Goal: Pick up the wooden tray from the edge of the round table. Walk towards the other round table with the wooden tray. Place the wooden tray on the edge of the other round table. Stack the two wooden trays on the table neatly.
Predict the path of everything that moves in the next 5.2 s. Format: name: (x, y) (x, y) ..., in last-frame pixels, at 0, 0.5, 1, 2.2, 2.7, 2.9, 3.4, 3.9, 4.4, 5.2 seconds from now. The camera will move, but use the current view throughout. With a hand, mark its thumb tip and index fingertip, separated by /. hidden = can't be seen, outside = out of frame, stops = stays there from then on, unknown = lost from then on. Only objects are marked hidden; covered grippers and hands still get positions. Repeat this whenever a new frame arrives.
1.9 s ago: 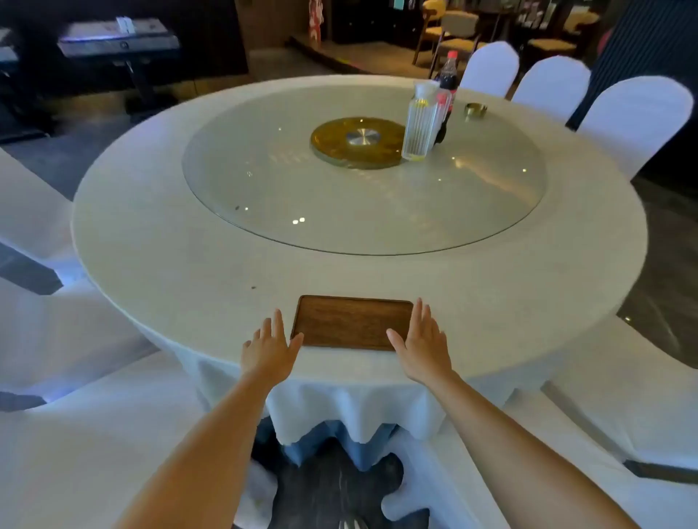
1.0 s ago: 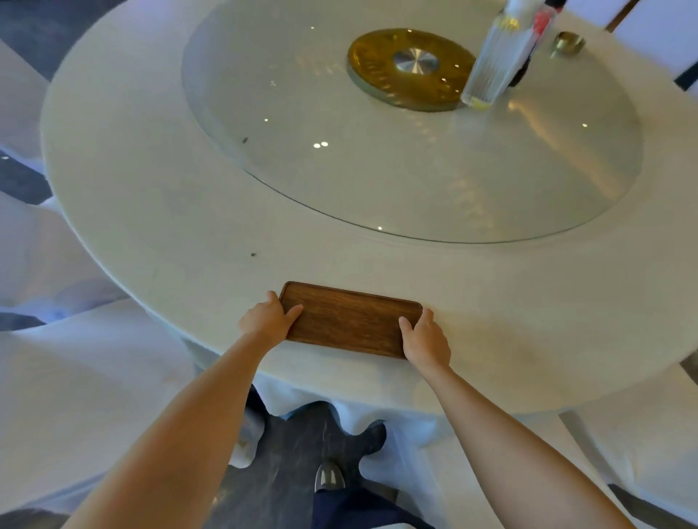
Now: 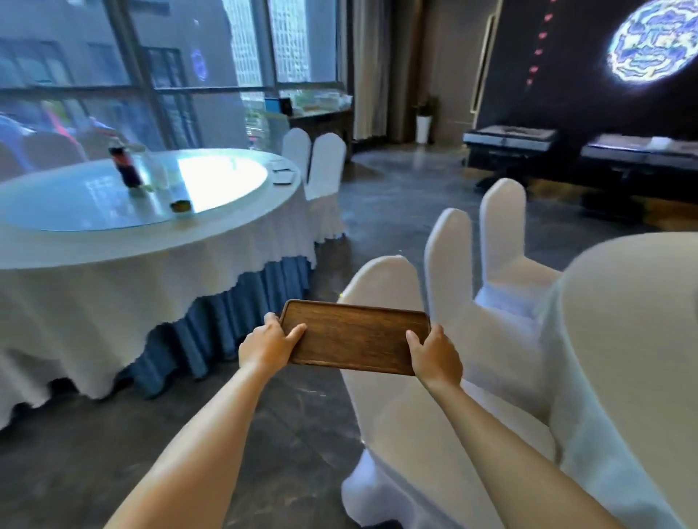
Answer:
dark wooden tray: (354, 337) (236, 290) (245, 219) (318, 160) (307, 157) (297, 157) (279, 167) (285, 177) stops
left hand: (301, 318)/(275, 324) (187, 286)/(166, 294) (213, 211)/(199, 219) (301, 157)/(295, 163) (292, 157)/(286, 163) (283, 159)/(278, 165) (266, 169)/(264, 176) (277, 181)/(278, 186) (279, 182)/(279, 187) (272, 171)/(274, 176)
right hand: (411, 329)/(427, 328) (279, 274)/(298, 272) (273, 210)/(289, 214) (333, 153)/(340, 156) (319, 148)/(322, 151) (308, 148)/(311, 151) (287, 158)/(286, 162) (286, 169)/(284, 173) (287, 171)/(286, 174) (277, 159)/(275, 161)

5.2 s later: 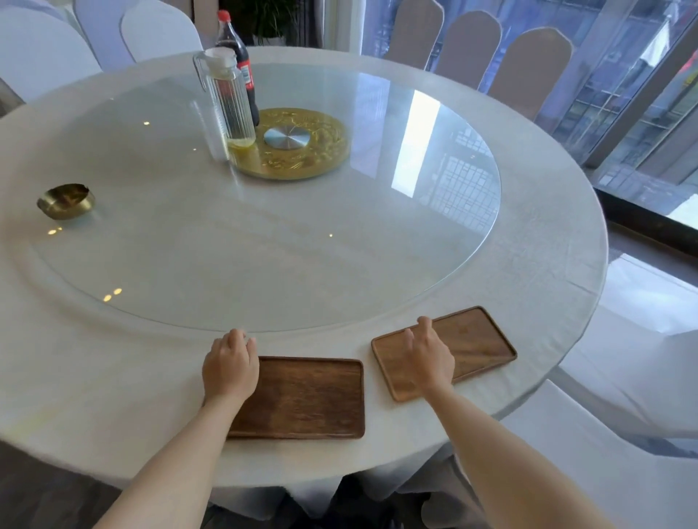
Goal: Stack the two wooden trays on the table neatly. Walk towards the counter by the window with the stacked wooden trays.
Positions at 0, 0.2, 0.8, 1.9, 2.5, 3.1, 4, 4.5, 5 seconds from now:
light brown wooden tray: (449, 350) (449, 350) (437, 356) (298, 367) (283, 399) (282, 399) (299, 405) outside outside
left hand: (246, 336)/(240, 347) (331, 330)/(321, 341) (388, 349)/(369, 350) (216, 337)/(212, 345) (203, 374)/(200, 376) (214, 373)/(197, 379) (247, 376)/(221, 401) (510, 444)/(460, 443) outside
right hand: (412, 327)/(418, 321) (464, 310)/(468, 302) (498, 330)/(499, 340) (381, 355)/(383, 365) (362, 392)/(366, 395) (356, 390)/(375, 377) (357, 407)/(369, 427) outside unknown

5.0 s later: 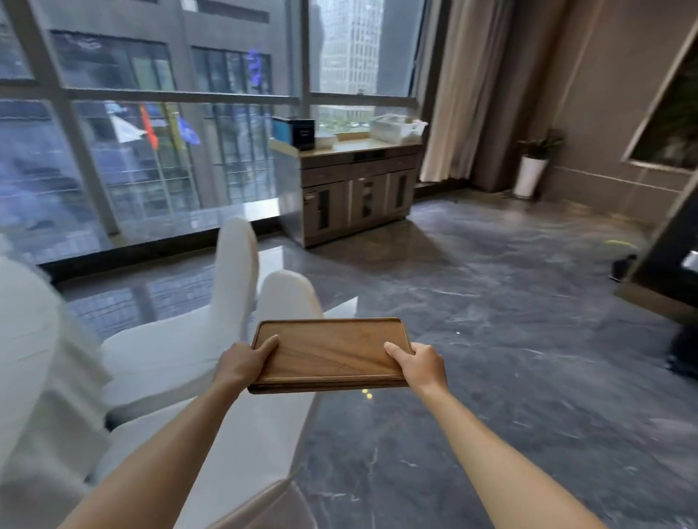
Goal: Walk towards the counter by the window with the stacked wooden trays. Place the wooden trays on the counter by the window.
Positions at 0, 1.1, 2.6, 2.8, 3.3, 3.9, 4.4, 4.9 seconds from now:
light brown wooden tray: (330, 352) (419, 202) (391, 145) (385, 137) (367, 130) (349, 131) (343, 135) (340, 140)
left hand: (277, 336)/(261, 369) (394, 195)/(387, 206) (378, 141)/(374, 148) (374, 134)/(369, 141) (357, 128)/(356, 132) (339, 130)/(338, 135) (334, 134)/(333, 138) (331, 138)/(329, 143)
right hand: (386, 342)/(391, 359) (443, 200)/(449, 205) (403, 140)/(403, 144) (397, 133)/(397, 137) (376, 128)/(376, 131) (356, 129)/(358, 130) (349, 133)/(351, 135) (346, 137)/(348, 139)

